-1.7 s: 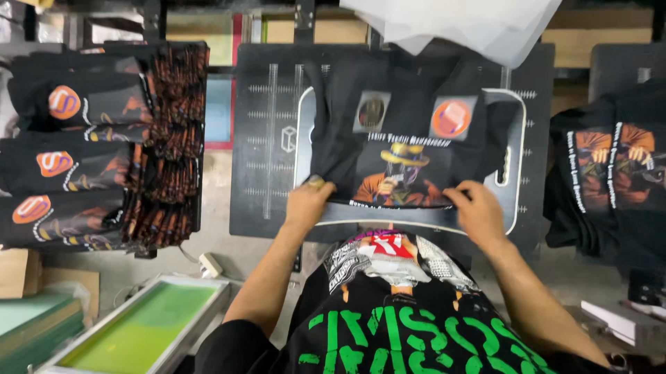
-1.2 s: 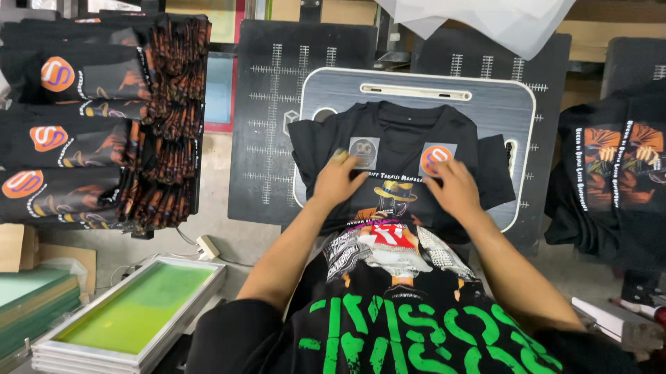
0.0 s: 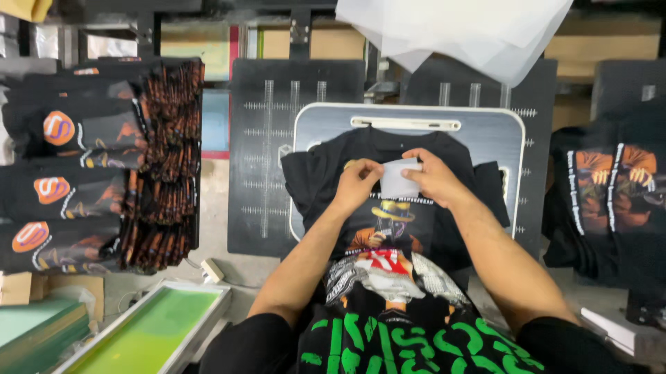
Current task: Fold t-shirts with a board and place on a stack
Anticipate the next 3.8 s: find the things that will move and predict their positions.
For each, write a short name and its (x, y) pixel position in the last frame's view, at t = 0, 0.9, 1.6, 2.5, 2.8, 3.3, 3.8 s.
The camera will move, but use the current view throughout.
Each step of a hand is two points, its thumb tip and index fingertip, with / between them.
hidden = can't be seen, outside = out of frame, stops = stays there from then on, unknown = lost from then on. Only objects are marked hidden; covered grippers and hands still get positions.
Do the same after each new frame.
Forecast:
black printed t-shirt: (393, 203) (399, 202) (407, 219) (386, 242) (393, 123) (424, 168) (426, 167)
left hand: (384, 170)/(381, 169) (477, 176)/(485, 150) (353, 212)/(363, 204) (207, 128)/(199, 123) (182, 107)/(158, 118) (306, 230)/(317, 235) (330, 240)/(331, 235)
right hand: (403, 175)/(405, 156) (474, 237)/(489, 236) (471, 283)/(465, 275) (523, 219)/(527, 216) (643, 162)/(646, 151) (472, 260)/(478, 248) (409, 220)/(405, 209)

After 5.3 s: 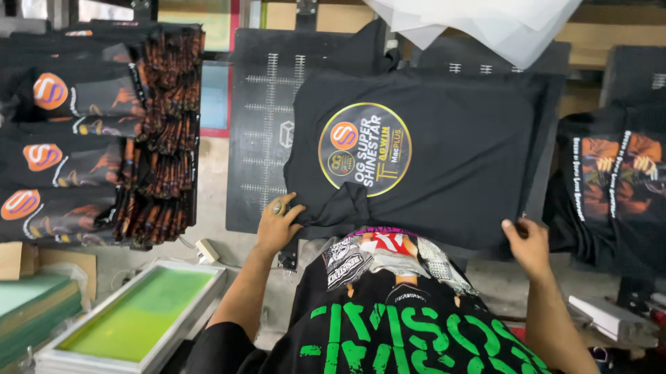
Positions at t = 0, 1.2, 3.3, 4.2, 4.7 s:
black printed t-shirt: (421, 154) (414, 141) (444, 30) (412, 165) (407, 161)
left hand: (299, 226)/(302, 208) (296, 143)/(292, 150) (220, 18)/(214, 33) (280, 208)/(265, 225) (280, 97)/(277, 99)
right hand: (505, 223)/(516, 222) (526, 143)/(525, 154) (663, 63)/outside (534, 237)/(541, 226) (552, 127)/(552, 115)

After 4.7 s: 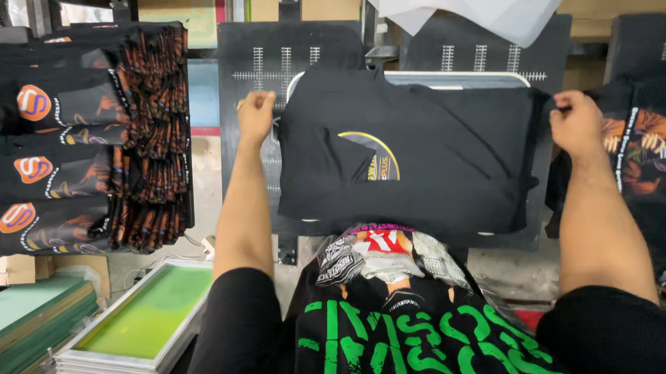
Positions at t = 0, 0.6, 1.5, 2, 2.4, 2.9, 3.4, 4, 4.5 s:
black printed t-shirt: (406, 154) (415, 143) (411, 182) (406, 183) (415, 179) (435, 176) (400, 172) (395, 170) (406, 186)
left hand: (271, 94)/(269, 97) (313, 53)/(307, 70) (301, 182)/(291, 183) (329, 190)/(310, 158) (346, 182)/(330, 150) (346, 149)/(367, 144) (355, 152)/(350, 141) (333, 158)/(313, 134) (344, 226)/(358, 206)
right hand: (557, 110)/(556, 97) (551, 96)/(546, 90) (545, 189)/(539, 177) (515, 170)/(529, 177) (537, 169)/(544, 179) (539, 143)/(556, 132) (397, 181)/(401, 163) (439, 214)/(440, 199) (458, 235)/(449, 213)

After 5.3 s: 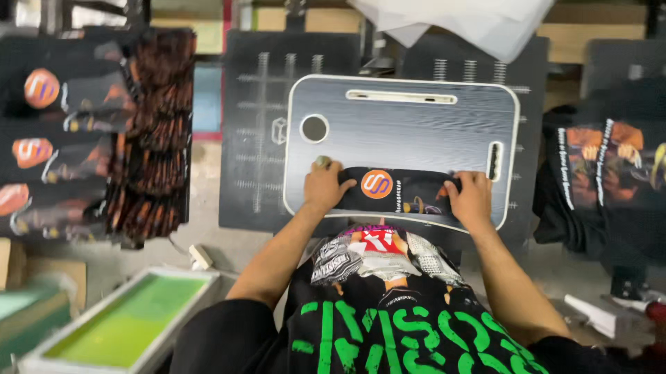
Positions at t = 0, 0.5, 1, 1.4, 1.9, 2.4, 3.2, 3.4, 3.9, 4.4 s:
black printed t-shirt: (398, 191) (266, 164) (41, 162) (63, 155) stops
black printed t-shirt: (624, 166) hidden hidden hidden hidden outside (623, 192) (501, 209) (477, 185) (414, 140)
left hand: (353, 184)/(338, 171) (197, 142)/(181, 132) unknown
right hand: (447, 185)/(456, 179) (326, 151)/(331, 138) (107, 153)/(108, 131) (180, 138)/(179, 131) (509, 142)/(512, 135) (597, 232)/(616, 233) (544, 197)/(537, 186) (483, 262)/(474, 253) (641, 144)/(635, 136) (486, 215)/(484, 211)

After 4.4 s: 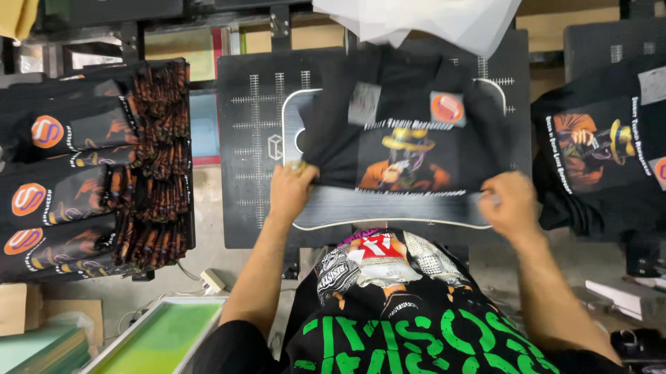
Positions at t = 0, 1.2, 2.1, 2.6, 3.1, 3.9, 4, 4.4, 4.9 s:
black printed t-shirt: (406, 130) (391, 180) (389, 184) (389, 184) (389, 184) (396, 175) (393, 165) (368, 168) (379, 133)
small clear transfer film: (364, 104) (350, 165) (368, 162) (393, 115) hidden hidden hidden hidden hidden
small clear transfer film: (447, 108) (428, 163) (432, 150) (398, 110) hidden hidden hidden hidden hidden
left hand: (307, 181)/(314, 176) (361, 181)/(354, 168) (350, 155)/(351, 157) (356, 147)/(358, 153) (388, 130)/(387, 133) (454, 109)/(470, 102) (411, 90)/(423, 86) (205, 214)/(178, 219) (174, 64)/(169, 58)
right hand: (489, 194)/(486, 190) (414, 182)/(423, 167) (452, 146)/(444, 150) (396, 110)/(397, 105) (464, 95)/(465, 96) (477, 203)/(484, 193) (466, 195)/(466, 200) (516, 191)/(515, 182) (581, 104)/(569, 75)

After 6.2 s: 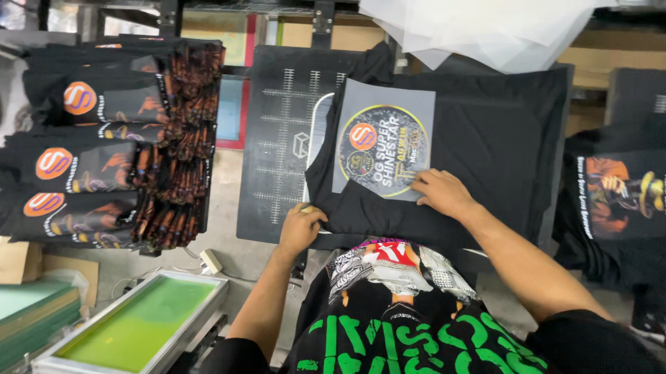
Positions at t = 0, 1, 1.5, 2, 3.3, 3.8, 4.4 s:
black printed t-shirt: (442, 156) (427, 160) (434, 159) (445, 163) (418, 183) (416, 177) (420, 168)
left hand: (316, 223)/(325, 221) (312, 225)/(321, 223) (321, 209)/(328, 207) (316, 197)/(323, 195) (295, 159)/(294, 157) (302, 169)/(296, 174) (279, 140)/(278, 130)
right hand: (418, 201)/(414, 188) (540, 54)/(539, 54) (514, 234)/(520, 243) (573, 232)/(580, 242) (576, 206)/(578, 189) (530, 202)/(540, 199) (601, 180)/(598, 180)

